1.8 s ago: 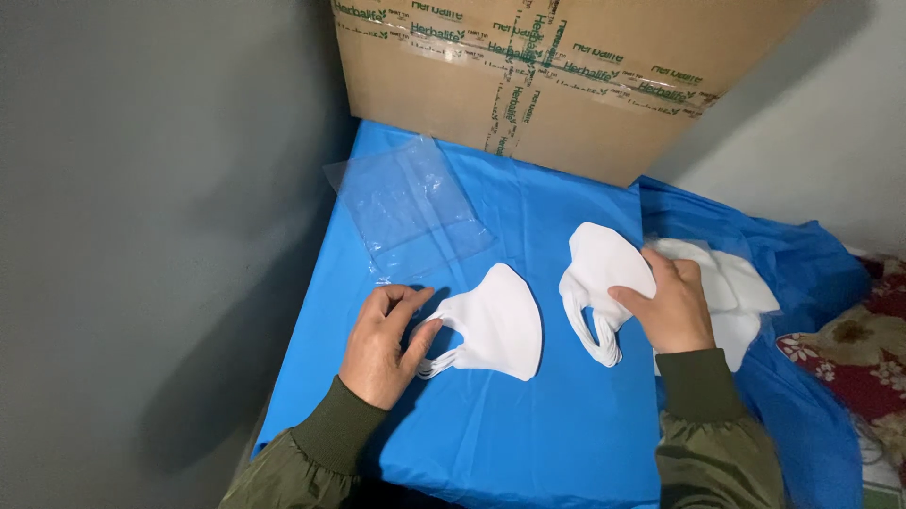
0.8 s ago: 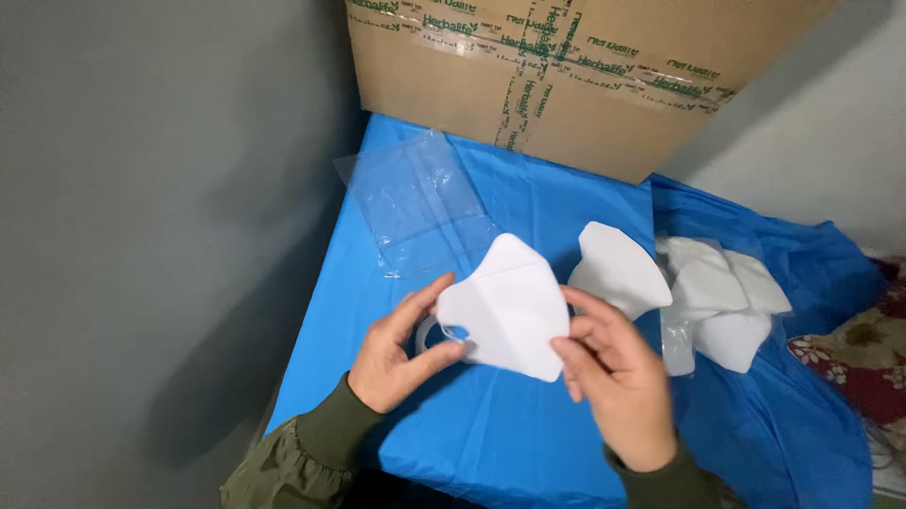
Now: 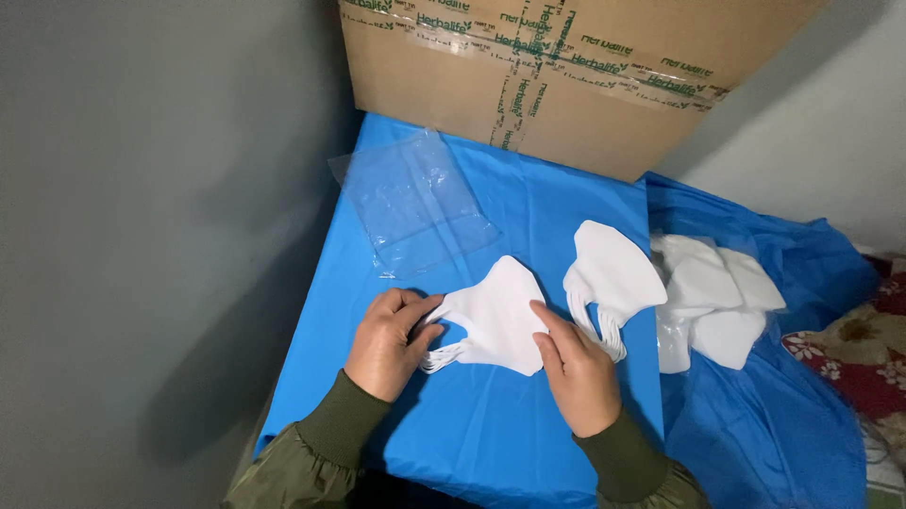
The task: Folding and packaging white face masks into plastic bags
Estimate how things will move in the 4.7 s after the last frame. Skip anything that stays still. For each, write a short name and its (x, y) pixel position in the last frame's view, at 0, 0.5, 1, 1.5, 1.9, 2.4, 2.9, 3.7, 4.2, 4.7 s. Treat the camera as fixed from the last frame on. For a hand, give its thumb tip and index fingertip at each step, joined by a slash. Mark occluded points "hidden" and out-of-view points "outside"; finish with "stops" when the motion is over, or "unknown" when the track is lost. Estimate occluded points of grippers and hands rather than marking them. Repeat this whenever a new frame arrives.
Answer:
white face mask: (614, 267) (614, 267) (614, 267) (611, 265) (605, 267) (507, 301) (501, 314) stops
left hand: (437, 329)/(437, 295) (441, 326)/(434, 287) (444, 317)/(429, 288) (444, 317)/(430, 289) (446, 323)/(441, 286) (429, 312)/(432, 281) (446, 333)/(440, 289) (446, 324)/(433, 289) (440, 314)/(432, 285) (441, 314)/(437, 288)
right hand: (538, 340)/(536, 306) (549, 342)/(549, 301) (619, 292)/(660, 244) (628, 290)/(653, 251) (644, 302)/(656, 266) (558, 332)/(565, 282) (542, 342)/(539, 304) (623, 304)/(628, 280) (622, 285)/(652, 249) (654, 274)/(657, 255)

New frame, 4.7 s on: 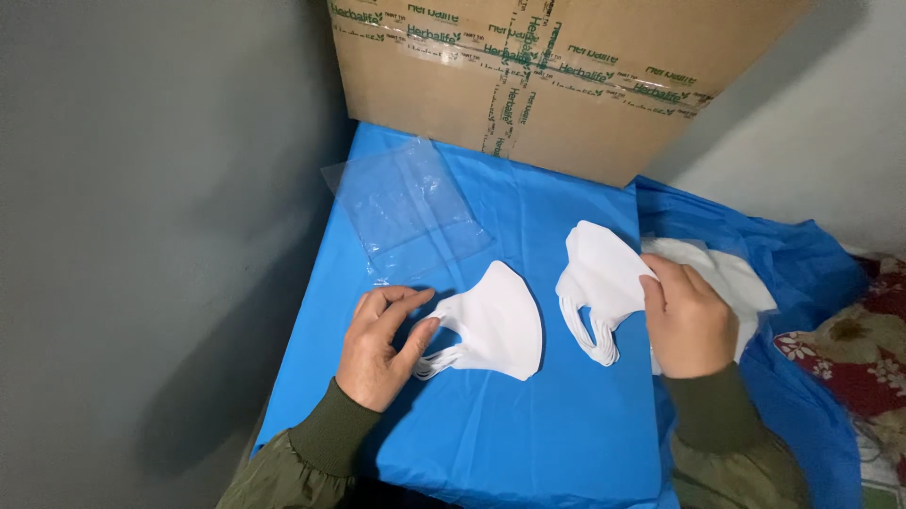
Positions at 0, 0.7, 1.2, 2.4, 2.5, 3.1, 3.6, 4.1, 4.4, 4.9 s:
white face mask: (606, 270) (504, 307) (495, 318) (496, 321) (496, 321) (496, 321) (496, 321) hidden hidden hidden
white face mask: hidden (605, 273) (605, 273) (605, 273) (604, 272) (601, 270) (601, 278) (507, 312) (500, 316) (495, 321)
left hand: (436, 320)/(432, 293) (424, 321)/(423, 280) (432, 326)/(432, 293) (435, 315)/(427, 296) (433, 314)/(427, 298) (436, 315)/(428, 298) (442, 324)/(434, 293) (443, 340)/(423, 271) (427, 319)/(431, 289) (423, 326)/(437, 302)
right hand: (645, 277)/(647, 258) (549, 334)/(556, 284) (537, 341)/(536, 303) (618, 289)/(655, 255) (614, 293)/(644, 262) (615, 295)/(644, 251) (642, 287)/(641, 266) (558, 330)/(554, 288) (544, 334)/(548, 293) (535, 336)/(525, 310)

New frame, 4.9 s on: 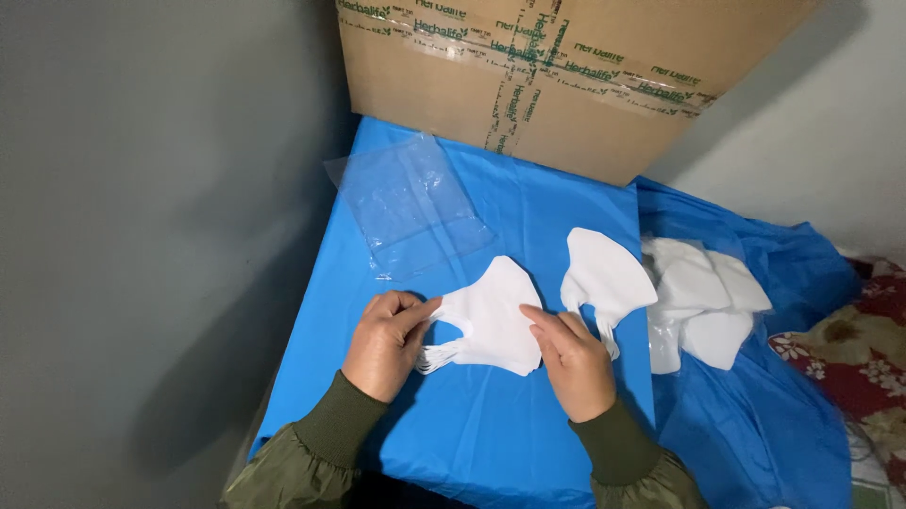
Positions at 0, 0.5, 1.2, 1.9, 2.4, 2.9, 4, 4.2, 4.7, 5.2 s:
white face mask: (606, 274) (606, 274) (604, 269) (511, 305) (499, 313) (496, 316) (500, 316) (500, 316) hidden hidden
white face mask: hidden hidden hidden (606, 273) (606, 273) (606, 273) (603, 270) (602, 274) (503, 329) (503, 309)
left hand: (424, 321)/(439, 298) (440, 326)/(430, 288) (441, 320)/(432, 291) (451, 343)/(435, 275) (433, 320)/(437, 291) (426, 321)/(439, 298) (437, 315)/(430, 288) (438, 314)/(431, 285) (459, 375)/(446, 282) (427, 312)/(433, 287)
right hand: (536, 333)/(527, 306) (569, 326)/(570, 292) (613, 292)/(645, 252) (554, 336)/(553, 282) (541, 336)/(546, 290) (536, 339)/(526, 306) (615, 292)/(642, 251) (626, 289)/(636, 269) (553, 346)/(541, 313) (542, 338)/(551, 291)

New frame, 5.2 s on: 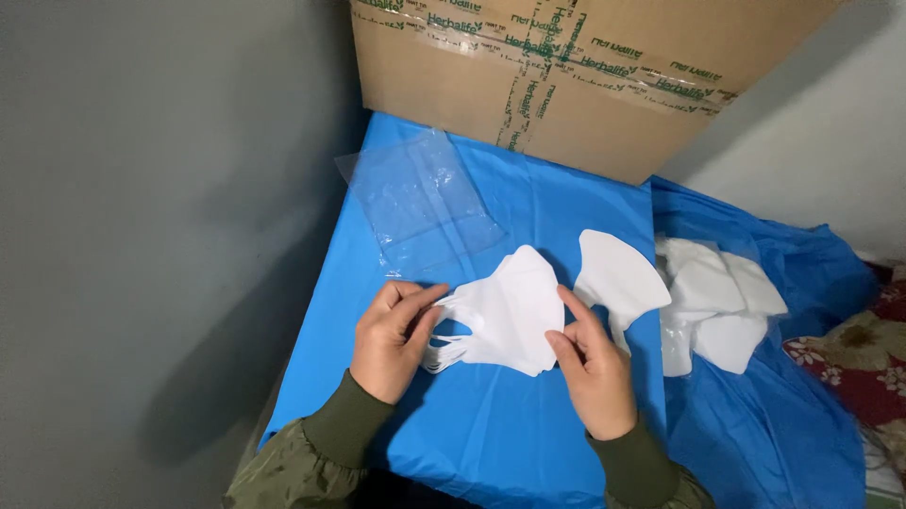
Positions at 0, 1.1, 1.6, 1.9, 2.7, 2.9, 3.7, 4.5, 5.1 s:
white face mask: (619, 276) (619, 276) (619, 276) (618, 273) (524, 308) (526, 293) (506, 313) stops
left hand: (436, 310)/(442, 284) (443, 327)/(453, 295) (448, 316)/(444, 286) (445, 312)/(445, 287) (460, 370)/(448, 272) (443, 321)/(437, 268) (433, 320)/(458, 291) (453, 315)/(442, 277) (454, 318)/(443, 280)
right hand: (552, 338)/(562, 290) (565, 334)/(561, 302) (626, 294)/(662, 243) (625, 297)/(653, 251) (573, 338)/(573, 277) (567, 323)/(578, 267) (544, 337)/(536, 305) (626, 295)/(662, 257) (624, 293)/(661, 243)

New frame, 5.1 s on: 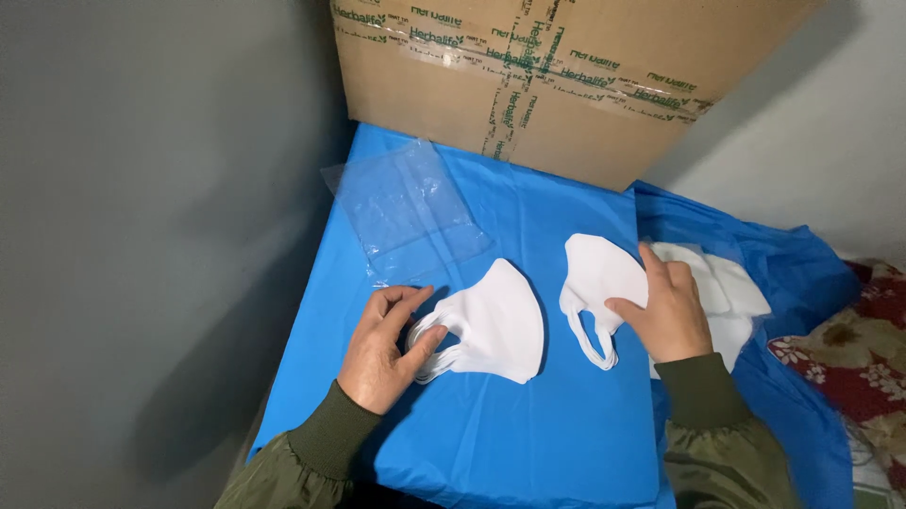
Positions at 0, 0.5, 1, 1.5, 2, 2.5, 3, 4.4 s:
white face mask: (603, 279) (601, 278) (599, 278) (598, 278) (533, 309) (499, 315) stops
left hand: (443, 328)/(431, 289) (443, 327)/(433, 290) (444, 325)/(434, 290) (443, 327)/(435, 289) (474, 371)/(447, 260) (441, 323)/(444, 287) (427, 326)/(452, 303) (449, 328)/(443, 289)
right hand: (611, 299)/(645, 249) (619, 300)/(643, 259) (620, 297)/(640, 259) (625, 289)/(636, 260) (587, 332)/(591, 280) (540, 333)/(541, 295) (536, 338)/(522, 308) (633, 291)/(637, 272)

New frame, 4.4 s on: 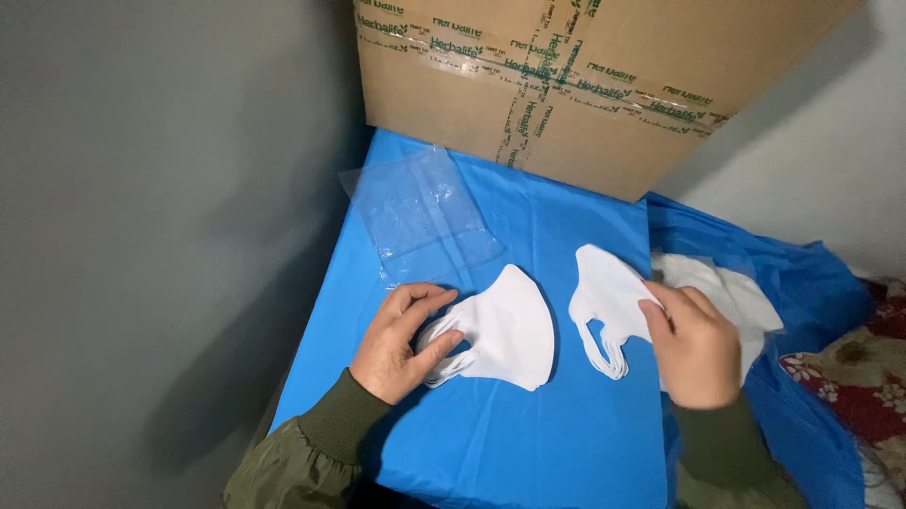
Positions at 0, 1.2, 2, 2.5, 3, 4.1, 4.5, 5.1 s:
white face mask: (613, 291) (510, 326) (511, 328) (511, 328) (511, 328) hidden hidden hidden
white face mask: hidden (615, 291) (615, 291) (615, 291) (611, 288) (524, 316) (511, 326) (507, 328)
left hand: (460, 333)/(456, 294) (445, 338)/(455, 296) (448, 333)/(459, 294) (453, 332)/(450, 289) (451, 327)/(451, 291) (444, 325)/(446, 283) (442, 325)/(452, 297) (429, 329)/(455, 307)
right hand: (643, 302)/(648, 283) (547, 343)/(549, 302) (581, 328)/(581, 302) (622, 305)/(654, 262) (623, 310)/(654, 269) (563, 336)/(576, 280) (546, 341)/(554, 299) (543, 340)/(535, 313)

